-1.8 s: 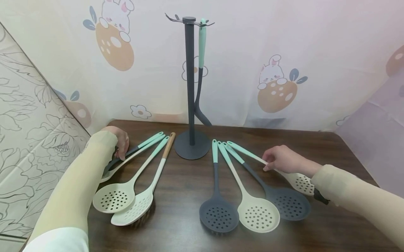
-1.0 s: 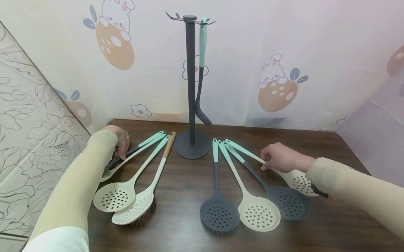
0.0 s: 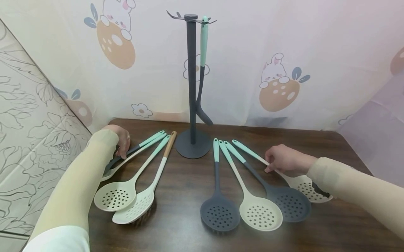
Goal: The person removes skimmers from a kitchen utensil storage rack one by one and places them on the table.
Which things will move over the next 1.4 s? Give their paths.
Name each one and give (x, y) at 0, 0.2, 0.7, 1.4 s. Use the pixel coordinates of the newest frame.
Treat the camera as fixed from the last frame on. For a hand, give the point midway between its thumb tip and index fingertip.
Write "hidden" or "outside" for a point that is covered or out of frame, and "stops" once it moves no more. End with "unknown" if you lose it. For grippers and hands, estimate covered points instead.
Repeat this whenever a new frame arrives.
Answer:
right hand: (276, 170) (274, 171) (272, 169) (268, 166)

